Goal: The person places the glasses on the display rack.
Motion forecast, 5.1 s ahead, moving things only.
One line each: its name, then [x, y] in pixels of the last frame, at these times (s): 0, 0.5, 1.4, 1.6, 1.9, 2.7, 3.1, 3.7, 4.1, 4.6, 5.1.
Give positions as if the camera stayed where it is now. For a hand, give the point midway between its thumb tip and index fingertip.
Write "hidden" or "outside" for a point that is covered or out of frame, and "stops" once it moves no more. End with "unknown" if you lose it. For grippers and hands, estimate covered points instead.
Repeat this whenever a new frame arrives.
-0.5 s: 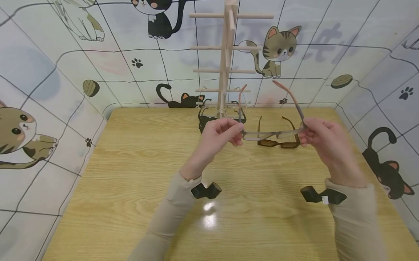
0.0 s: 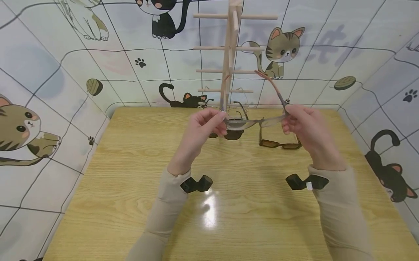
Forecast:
clear-lens gray glasses with orange temple tips: [258, 121] [239, 105] [228, 90] stops
left hand: [228, 118] [209, 102] [201, 87] [201, 87] [201, 86] [201, 87] [199, 94] [216, 110] [230, 118] [248, 128] [262, 141]
right hand: [287, 113] [266, 96] [254, 86] [254, 87] [254, 86] [255, 85] [260, 93] [271, 106] [280, 114] [292, 125] [298, 135]

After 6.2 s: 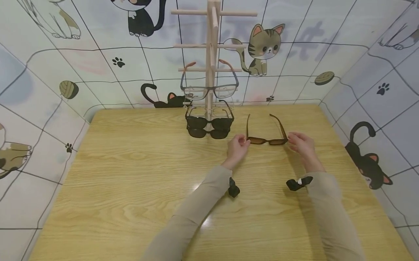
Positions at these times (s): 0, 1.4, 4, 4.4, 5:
brown tortoiseshell sunglasses: [268, 141] [271, 144] [301, 126] [295, 116] [264, 97]
left hand: [250, 138] [253, 137] [272, 108] [260, 97] [225, 80]
right hand: [291, 133] [295, 140] unknown

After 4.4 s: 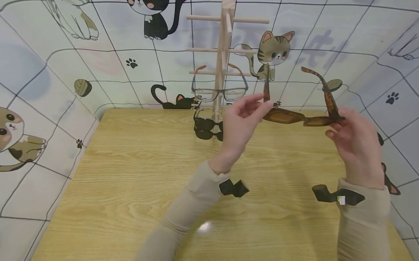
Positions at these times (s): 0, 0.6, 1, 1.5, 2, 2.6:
brown tortoiseshell sunglasses: [304, 119] [275, 99] [252, 88] [230, 69] [225, 63] [224, 64]
left hand: [270, 100] [237, 82] [212, 73] [193, 56] stops
right hand: [339, 112] [312, 87] [285, 74] [266, 60] [257, 55] [256, 57]

